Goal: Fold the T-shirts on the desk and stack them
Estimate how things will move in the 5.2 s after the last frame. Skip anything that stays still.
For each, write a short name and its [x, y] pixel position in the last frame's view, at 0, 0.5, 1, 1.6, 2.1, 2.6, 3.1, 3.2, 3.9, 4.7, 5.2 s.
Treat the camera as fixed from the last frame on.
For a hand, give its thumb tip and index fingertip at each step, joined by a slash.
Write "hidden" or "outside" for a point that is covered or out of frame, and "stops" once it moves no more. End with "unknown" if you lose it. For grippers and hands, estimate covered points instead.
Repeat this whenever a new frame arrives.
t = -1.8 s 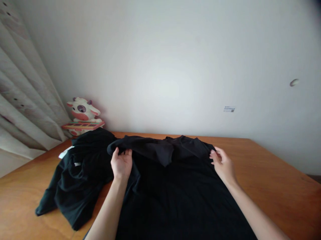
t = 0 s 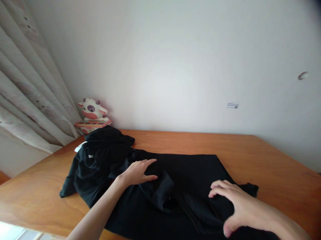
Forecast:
black T-shirt with white and pink print: [181, 199] [180, 186] [179, 197] [179, 179] [179, 179] [182, 172] [178, 184] [178, 184] [182, 185] [174, 186] [178, 183]
left hand: [156, 176]/[156, 162] [135, 144]/[127, 145] unknown
right hand: [221, 226]/[210, 201] [222, 157]/[221, 163] [220, 175]/[220, 176] [220, 176]/[224, 169] [228, 177]/[235, 180] [236, 165]/[233, 167] [247, 194]/[249, 196] [222, 175]/[226, 178] [214, 156]/[215, 154] [203, 173]/[204, 165] [193, 149]/[195, 146]

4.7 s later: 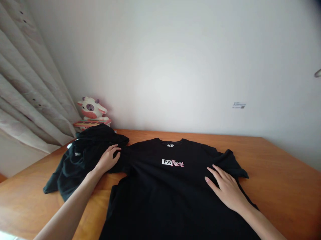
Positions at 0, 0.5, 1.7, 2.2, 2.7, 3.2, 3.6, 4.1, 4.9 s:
black T-shirt with white and pink print: [176, 191] [179, 187] stops
left hand: [120, 152]/[121, 151] [158, 151]/[152, 148] [146, 151]/[142, 149] [173, 146]/[173, 143] [170, 144]/[170, 140] [128, 150]/[121, 147] [134, 136]/[134, 133] [142, 171]/[145, 157] [146, 174]/[149, 164]
right hand: [207, 179]/[208, 169] [197, 152]/[199, 149] [208, 156]/[216, 154] [186, 146]/[184, 142] [180, 145]/[183, 141] [170, 155]/[170, 152] [128, 184]/[130, 175] [159, 151]/[163, 148] [166, 152]/[167, 149]

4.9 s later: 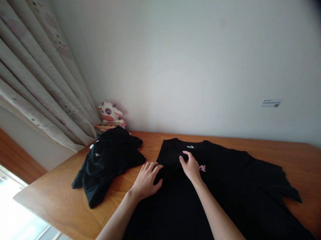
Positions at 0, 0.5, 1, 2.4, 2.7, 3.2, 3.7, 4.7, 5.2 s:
left hand: [161, 179]/[164, 168] [145, 173]/[151, 171] [169, 152]/[169, 148] [177, 156]/[174, 149] [176, 154]/[174, 148] [182, 159]/[177, 152] [181, 159]/[177, 152] [216, 157]/[210, 156] [206, 157]/[204, 153]
right hand: [181, 157]/[181, 153] [181, 160]/[180, 156] [163, 175]/[166, 171] [184, 159]/[184, 157] [184, 161]/[185, 157] [207, 157]/[205, 156] [268, 173]/[275, 178] [239, 180]/[236, 180] [236, 185]/[239, 178]

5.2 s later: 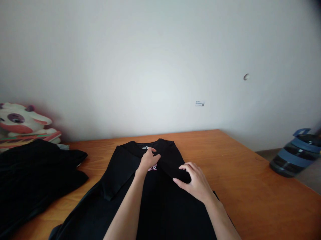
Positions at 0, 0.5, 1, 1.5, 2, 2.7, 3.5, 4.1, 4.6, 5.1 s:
left hand: [158, 156]/[156, 153] [159, 155]/[160, 150] [157, 158]/[159, 153] [183, 156]/[180, 149] [176, 151]/[173, 144] [153, 152]/[156, 148] [140, 168]/[140, 159] [143, 170]/[141, 160] [144, 170]/[142, 159] [145, 162]/[142, 153]
right hand: [176, 177]/[179, 170] [175, 182]/[179, 167] [183, 179]/[184, 182] [186, 177]/[181, 169] [185, 178]/[181, 171] [183, 177]/[182, 170] [152, 163]/[150, 164] [150, 161]/[152, 153] [148, 164]/[157, 153] [148, 156]/[156, 149]

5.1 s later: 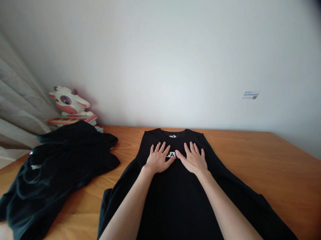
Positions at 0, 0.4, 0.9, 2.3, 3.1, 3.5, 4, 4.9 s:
black T-shirt with white and pink print: [178, 183] [178, 181] [179, 187] [183, 197] [179, 169] [181, 174] [187, 197] [178, 170]
left hand: [175, 157]/[170, 146] [173, 153]/[169, 144] [159, 186]/[158, 174] [105, 219]/[109, 220] [120, 176]/[117, 175] [109, 178]/[112, 164] [113, 214]/[120, 194] [123, 182]/[129, 169]
right hand: [177, 150]/[185, 143] [180, 147]/[183, 144] [204, 186]/[206, 173] outside/[280, 230] [255, 198]/[253, 192] [280, 199]/[265, 186] unknown

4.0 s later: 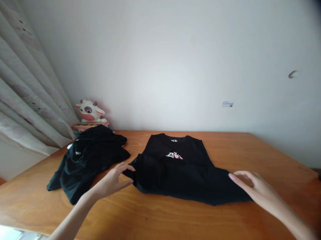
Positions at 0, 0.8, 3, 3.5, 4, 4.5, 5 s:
black T-shirt with white and pink print: [178, 171] [173, 157] [177, 168] [175, 164] [173, 195] [172, 191] [174, 182]
left hand: [132, 179]/[134, 169] [135, 165]/[138, 157] [125, 147]/[126, 153] [124, 172]/[122, 172] [118, 180]/[116, 181] [133, 158]/[128, 157] [136, 143]/[131, 141]

